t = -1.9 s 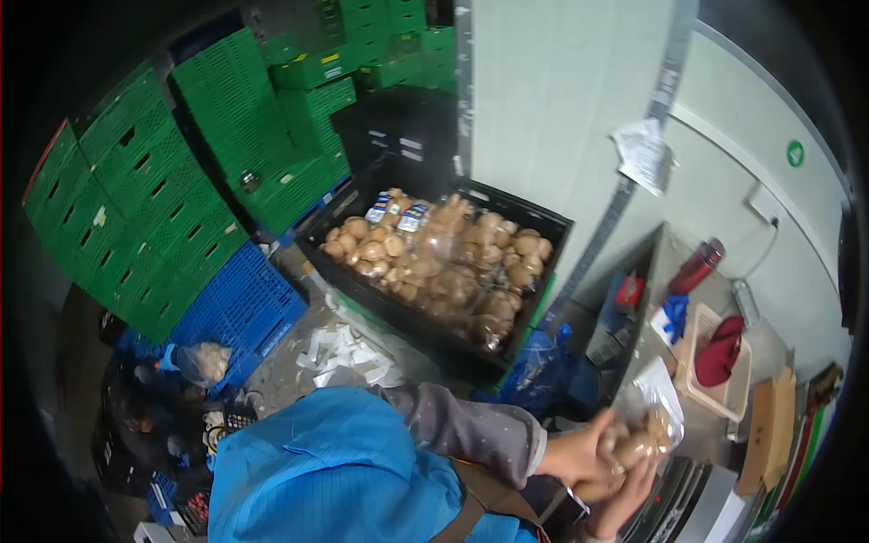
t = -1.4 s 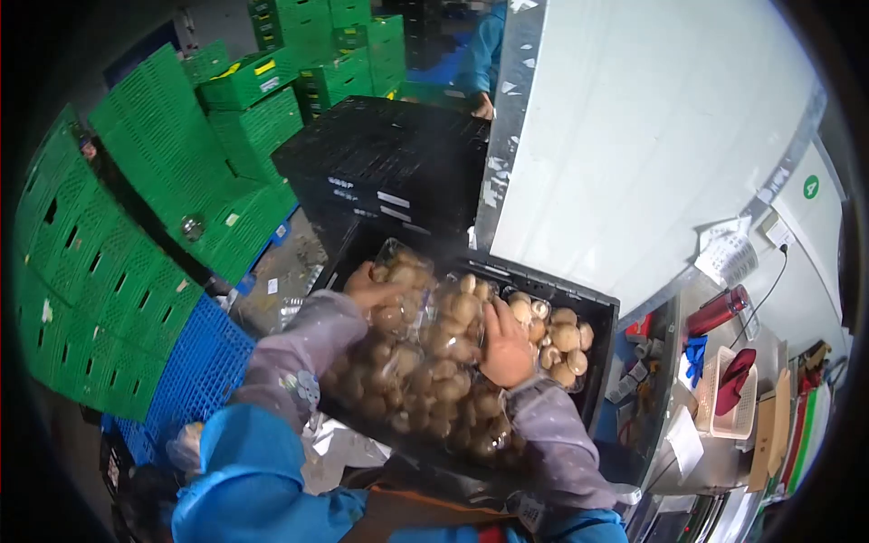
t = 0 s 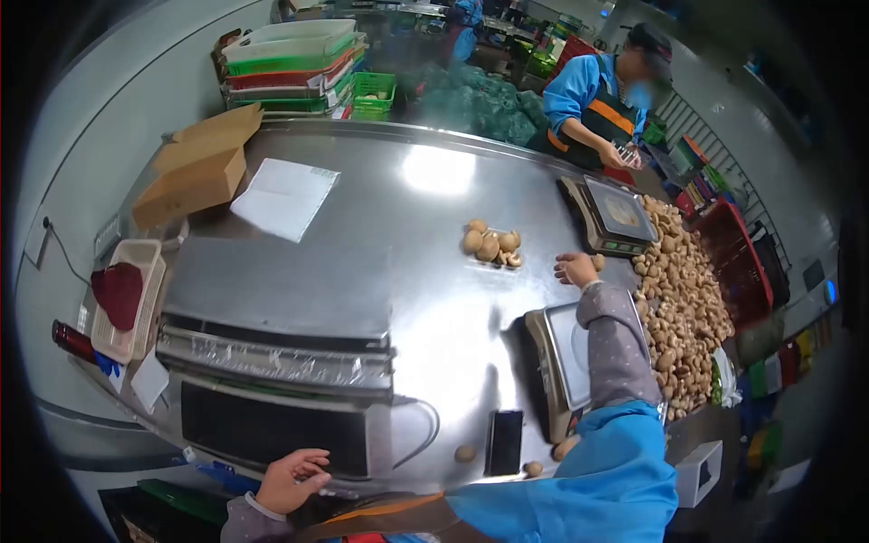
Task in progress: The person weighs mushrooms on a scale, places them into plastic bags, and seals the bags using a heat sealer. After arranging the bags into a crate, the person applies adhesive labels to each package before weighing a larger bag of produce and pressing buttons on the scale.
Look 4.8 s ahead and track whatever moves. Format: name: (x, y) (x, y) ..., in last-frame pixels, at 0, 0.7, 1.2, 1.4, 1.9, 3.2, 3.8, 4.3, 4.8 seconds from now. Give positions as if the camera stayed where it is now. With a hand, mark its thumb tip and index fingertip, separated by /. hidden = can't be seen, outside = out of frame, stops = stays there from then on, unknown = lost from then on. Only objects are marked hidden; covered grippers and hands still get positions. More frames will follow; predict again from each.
clear tray of mushrooms: (492, 246) (498, 242) (583, 292) (608, 334) (632, 345) (629, 346) (624, 350) stops
brown mushroom: hidden hidden hidden hidden hidden (663, 323) (627, 366) hidden hidden
left hand: (327, 480)/(325, 457) (357, 436)/(353, 456) (356, 433)/(349, 457) (385, 442)/(382, 449) (608, 359)/(589, 317) (618, 372)/(611, 327) (601, 371)/(603, 335) (621, 367)/(616, 333) (615, 351)/(608, 336)
right hand: (556, 262)/(553, 259) (522, 254)/(520, 247) (607, 313)/(597, 295) (631, 343)/(624, 330) (644, 341)/(643, 325) (662, 333)/(661, 314) (627, 371)/(631, 355) (639, 340)/(639, 325) (639, 354)/(640, 329)

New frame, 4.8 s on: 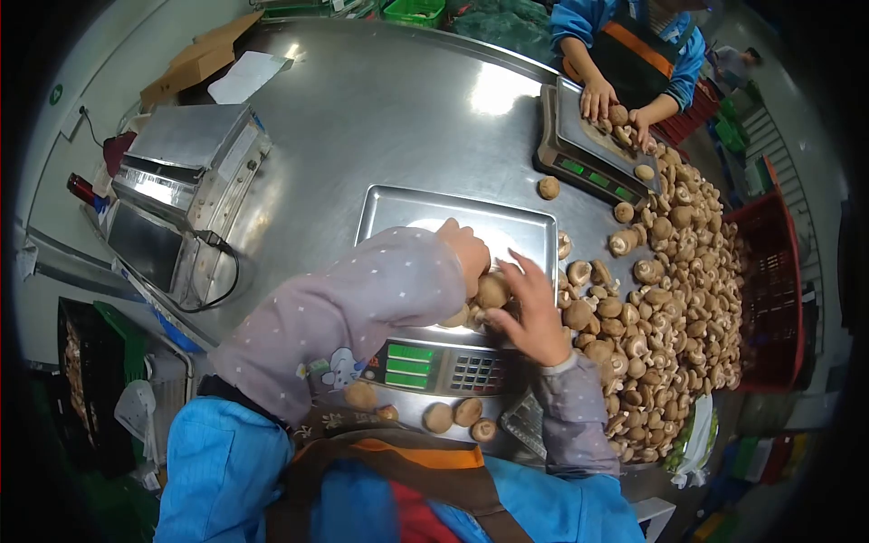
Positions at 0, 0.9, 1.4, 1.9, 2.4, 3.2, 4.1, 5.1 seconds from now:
clear tray of mushrooms: (475, 296) (470, 290) (466, 293) (466, 293) (455, 289) (470, 293) (482, 303) (487, 295)
brown mushroom: hidden hidden hidden (512, 287) (504, 292) (489, 301) (494, 297) (499, 291)
left hand: (468, 290)/(472, 266) (464, 333)/(477, 263) (395, 292)/(384, 239) (365, 300)/(363, 265) (446, 322)/(447, 237) (464, 300)/(474, 264) (461, 329)/(484, 269) (459, 334)/(481, 249)
right hand: (493, 311)/(504, 264) (483, 305)/(504, 271) (653, 334)/(669, 322) (632, 344)/(628, 321) (452, 302)/(453, 259) (479, 306)/(492, 278) (481, 323)/(509, 277) (529, 310)/(533, 303)

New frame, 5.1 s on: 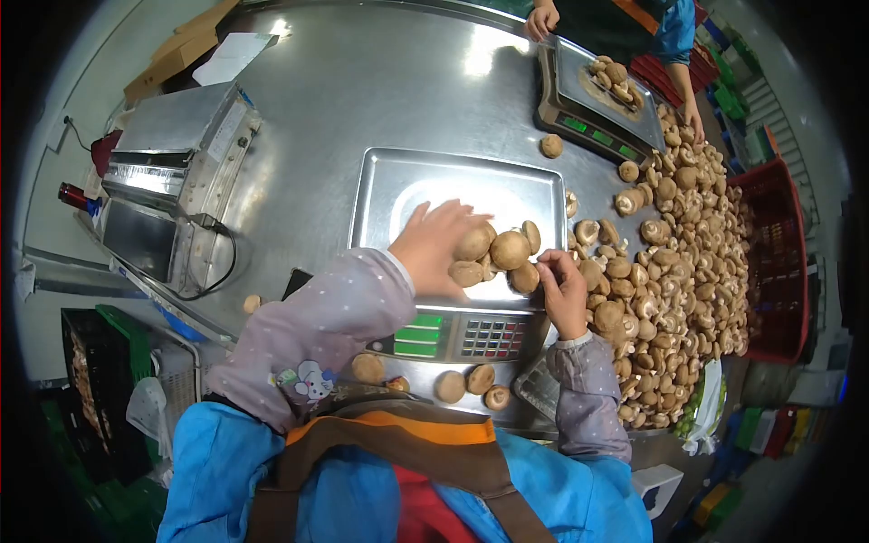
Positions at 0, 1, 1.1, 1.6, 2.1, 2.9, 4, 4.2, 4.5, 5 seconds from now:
clear tray of mushrooms: (494, 257) (487, 254) (484, 253) (418, 305) (172, 396) (125, 142) (129, 127) (129, 127) (166, 137) (143, 216)
brown mushroom: (509, 250) (517, 252) (515, 252) (432, 323) (161, 401) (120, 137) (132, 121) (132, 121) (185, 136) hidden
sheet of cling film: hidden hidden hidden hidden hidden hidden (115, 173) (106, 114) (163, 131) (134, 206)
left hand: (469, 297)/(488, 206) (469, 292)/(471, 200) (460, 289)/(431, 195) (390, 355)/(366, 262) (169, 428)/(142, 380) (110, 170)/(118, 120) (94, 170)/(102, 173) (91, 98)/(98, 93) (154, 111)/(157, 111) (127, 184)/(127, 212)
right hand: (540, 270)/(543, 263) (512, 266)/(534, 224) (526, 270)/(553, 222) (450, 347)/(482, 269) (191, 414)/(177, 364) (127, 143)/(145, 114) (144, 182)/(145, 187) (147, 57)/(151, 60) (184, 108)/(189, 109) (143, 184)/(148, 202)

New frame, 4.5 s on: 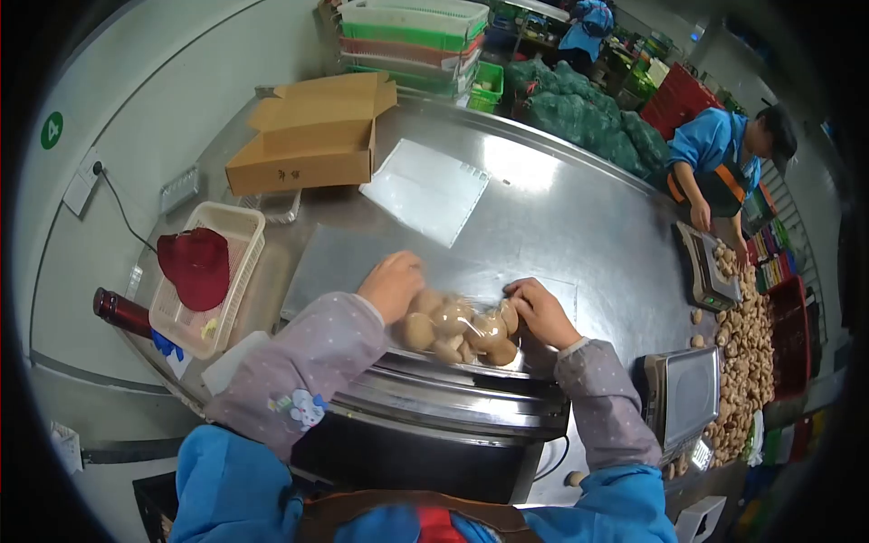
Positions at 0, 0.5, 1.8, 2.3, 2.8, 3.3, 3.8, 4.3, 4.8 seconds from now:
clear tray of mushrooms: (460, 330) (446, 440) outside outside hidden outside stops
sheet of cling film: (462, 323) (448, 438) outside outside hidden hidden hidden hidden hidden
strip of blue labels: hidden hidden hidden hidden hidden hidden hidden outside (336, 478)
left hand: (420, 279)/(417, 276) (403, 401)/(380, 429) outside/(418, 532) outside unknown
right hand: (512, 303)/(512, 302) (499, 418)/(481, 429) outside/(404, 532) outside unknown

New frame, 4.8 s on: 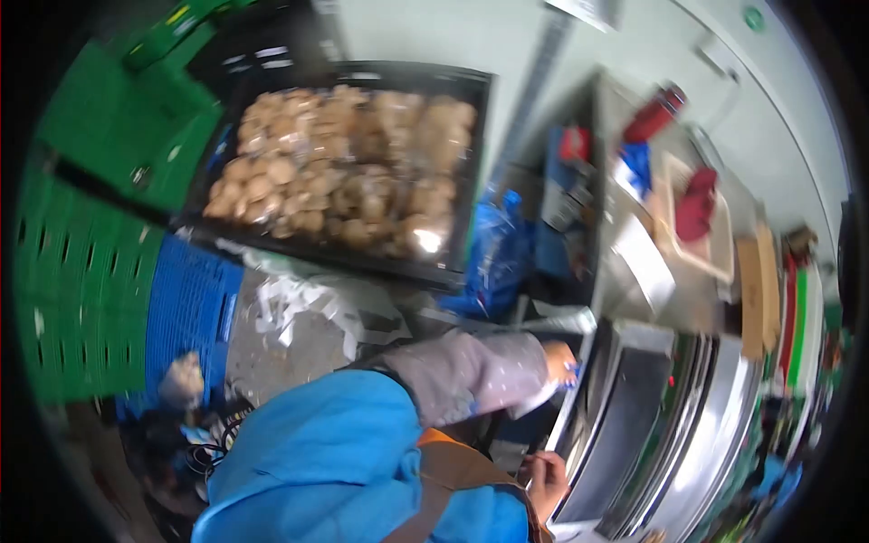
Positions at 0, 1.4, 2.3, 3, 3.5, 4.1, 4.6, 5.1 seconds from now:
strip of blue labels: (568, 373) (271, 529) (258, 376) (230, 298) (240, 316) (235, 299) (228, 326) (236, 325)
blue and white label: hidden (320, 217) (408, 216) (363, 215) stops
blue and white label: hidden hidden hidden (229, 291) (239, 304) (315, 200) (340, 215) (295, 216)
blue and white label: hidden hidden hidden hidden hidden (206, 277) (194, 306) (196, 308)
left hand: (573, 382)/(568, 378) (268, 519)/(268, 516) (262, 365)/(262, 368) (246, 262)/(245, 253) (251, 280)/(247, 290) (228, 336)/(232, 324) (234, 332)/(237, 320) (245, 304)/(242, 297)
right hand: (536, 461)/(541, 454) (318, 190)/(315, 188) (421, 198)/(411, 187) (254, 274)/(251, 261) (250, 301)/(255, 287) (315, 170)/(315, 172) (344, 188)/(340, 168) (244, 298)/(242, 293)

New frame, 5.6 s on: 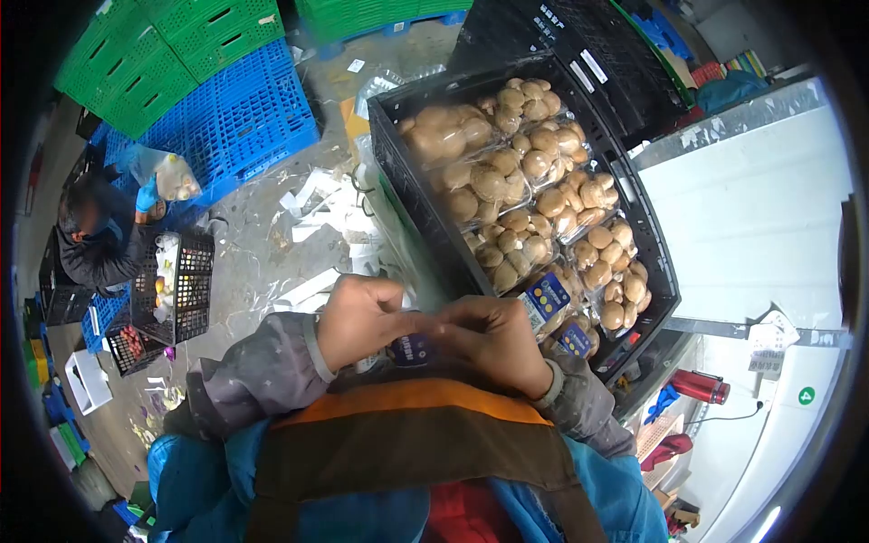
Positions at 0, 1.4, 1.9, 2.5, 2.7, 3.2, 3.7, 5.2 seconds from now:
strip of blue labels: (402, 352) (391, 336) (173, 358) (366, 351) (347, 335) (305, 329) (374, 307) (325, 254)
blue and white label: (407, 350) (396, 330) (521, 238) (512, 239) stops
blue and white label: hidden hidden hidden (399, 327) (413, 296) (471, 174) stops
blue and white label: hidden hidden hidden hidden hidden (323, 326) (401, 310) (435, 133)
left hand: (418, 319)/(391, 326) (406, 330)/(403, 318) (201, 348)/(197, 342) (401, 336)/(393, 329) (372, 332)/(361, 325) (317, 342)/(318, 329) (397, 280)/(395, 270) (332, 266)/(330, 258)
right hand: (430, 339)/(434, 325) (446, 310)/(445, 300) (535, 228)/(537, 222) (425, 336)/(419, 327) (451, 274)/(451, 267) (483, 174)/(487, 140) (432, 291)/(427, 270) (527, 83)/(530, 81)

